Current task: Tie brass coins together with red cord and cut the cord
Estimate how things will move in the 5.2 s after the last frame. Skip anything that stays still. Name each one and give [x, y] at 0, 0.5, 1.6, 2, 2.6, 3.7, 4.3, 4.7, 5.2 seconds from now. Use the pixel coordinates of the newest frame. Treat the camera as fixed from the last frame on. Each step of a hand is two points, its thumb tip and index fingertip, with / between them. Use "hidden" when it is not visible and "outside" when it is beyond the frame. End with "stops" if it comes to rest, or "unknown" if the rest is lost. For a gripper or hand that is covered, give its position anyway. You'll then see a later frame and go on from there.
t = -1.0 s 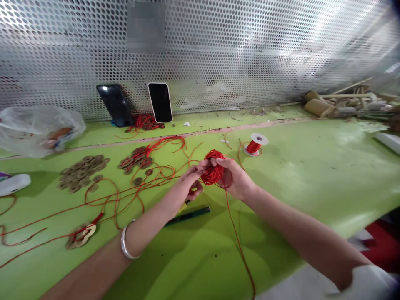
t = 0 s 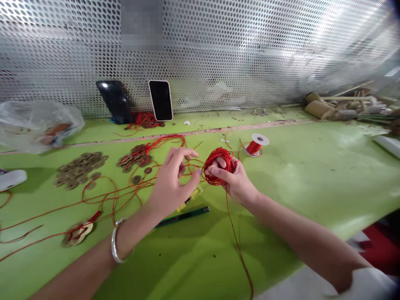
coil of red cord: [218, 167] [218, 168] [217, 171] [216, 171] [216, 167] [205, 179] [214, 163] [216, 162] [217, 163]
left hand: [198, 171]/[198, 160] [200, 172]/[203, 173] [194, 172]/[193, 179] [198, 164]/[198, 166] [194, 164]/[196, 160] [198, 173]/[203, 172] [206, 182]/[213, 174] [203, 183]/[212, 171] [204, 186]/[213, 181]
right hand: [211, 170]/[223, 170] [207, 173]/[221, 174] [204, 176]/[212, 175] [216, 160]/[211, 169] [220, 155]/[216, 159] [209, 162]/[201, 171] [218, 158]/[211, 153] [218, 156]/[217, 151] [222, 150]/[222, 155]

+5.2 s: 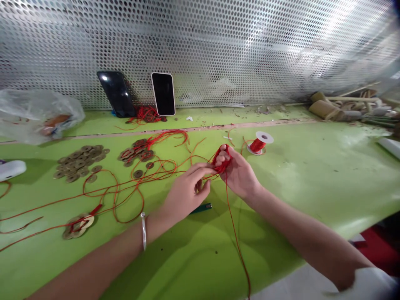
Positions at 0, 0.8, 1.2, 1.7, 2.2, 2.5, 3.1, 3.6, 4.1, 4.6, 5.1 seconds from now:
coil of red cord: [221, 159] [223, 156] [236, 142] [237, 143] [236, 143] [235, 143] [237, 142] [216, 160] [210, 167] [221, 164] [249, 142]
left hand: [207, 182]/[216, 177] [213, 186]/[212, 182] [213, 189]/[212, 196] [220, 191]/[225, 187] [228, 213]/[230, 217] [228, 205]/[236, 201] [200, 169]/[207, 161] [216, 171]/[207, 155] [216, 175]/[204, 150] [210, 171]/[206, 159] [226, 179]/[226, 165]
right hand: [226, 146]/[226, 150] [242, 138]/[237, 145] [259, 128]/[255, 132] [257, 130]/[253, 132] [257, 129]/[252, 131] [259, 128]/[253, 131] [259, 128]/[251, 131] [224, 155]/[213, 163] unknown

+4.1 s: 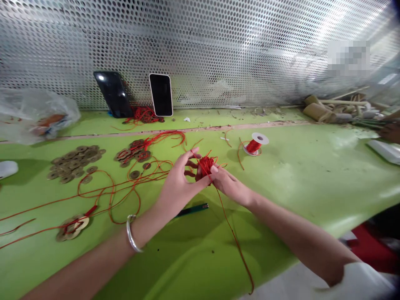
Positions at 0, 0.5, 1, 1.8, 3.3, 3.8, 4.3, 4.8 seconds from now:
coil of red cord: [207, 167] [217, 165] [245, 143] [248, 137] [243, 169] [238, 163] [236, 148] [223, 155]
left hand: [213, 176]/[202, 151] [208, 172]/[203, 160] [223, 180]/[223, 166] [216, 180]/[213, 169] [215, 161]/[221, 166] [206, 154]/[208, 152] [215, 174]/[217, 175] [216, 176]/[220, 175]

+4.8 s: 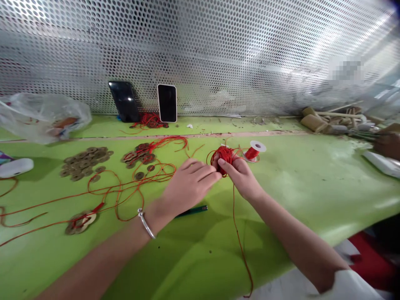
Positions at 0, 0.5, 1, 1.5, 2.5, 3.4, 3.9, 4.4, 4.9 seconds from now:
coil of red cord: [223, 160] [222, 164] [221, 160] [225, 155] [226, 158] [213, 175] [211, 176] [212, 177] [216, 168]
left hand: [216, 179]/[220, 178] [210, 170]/[214, 171] [217, 181]/[217, 181] [200, 160]/[194, 169] [200, 166]/[205, 169] [208, 171]/[211, 170] [214, 173]/[214, 175] [212, 175]/[212, 174] [213, 163]/[212, 163]
right hand: [218, 160]/[219, 170] [219, 157]/[217, 168] [223, 155]/[220, 156] [232, 149]/[229, 150] [230, 148]/[231, 153] [210, 168]/[209, 183] [212, 173]/[217, 180] [218, 174]/[217, 179] [226, 165]/[225, 168]

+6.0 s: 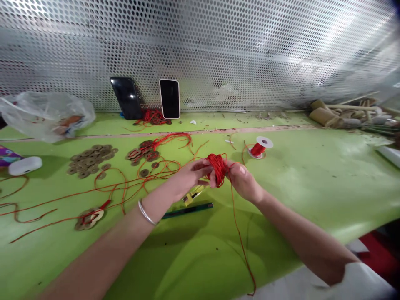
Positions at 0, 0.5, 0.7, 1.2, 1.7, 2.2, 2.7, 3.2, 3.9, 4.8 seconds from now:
coil of red cord: [216, 169] [228, 165] [228, 162] [250, 140] [228, 150] [219, 171] [242, 144] [225, 158] stops
left hand: [222, 168]/[218, 173] [222, 171]/[224, 168] [219, 166]/[223, 165] [231, 180]/[231, 183] [215, 161]/[215, 164] [208, 154]/[206, 159] [212, 179]/[216, 180] [216, 165]/[214, 166] [213, 172]/[219, 170] [214, 176]/[217, 169]
right hand: [233, 168]/[221, 177] [254, 160]/[223, 166] [268, 143]/[222, 154] [295, 124]/[246, 128] [259, 135]/[220, 142] [220, 182]/[216, 175] [238, 145]/[235, 136] [221, 159]/[216, 155] [228, 151]/[227, 158] [223, 155]/[219, 151]

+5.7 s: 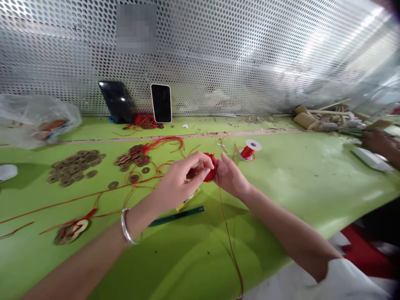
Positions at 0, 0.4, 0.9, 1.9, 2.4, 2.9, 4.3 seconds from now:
coil of red cord: [209, 167] [216, 161] [194, 186] [171, 191] [180, 180] [181, 174] [186, 173]
left hand: [209, 171]/[211, 174] [217, 213]/[224, 215] [198, 231]/[205, 232] [158, 182]/[163, 183] [159, 194]/[167, 192] [171, 213]/[174, 213] [165, 200]/[170, 200]
right hand: [219, 150]/[202, 162] [227, 146]/[209, 148] [184, 199]/[181, 180] [164, 188]/[164, 189] [177, 175]/[174, 172] [169, 184]/[171, 181] [182, 172]/[180, 167]

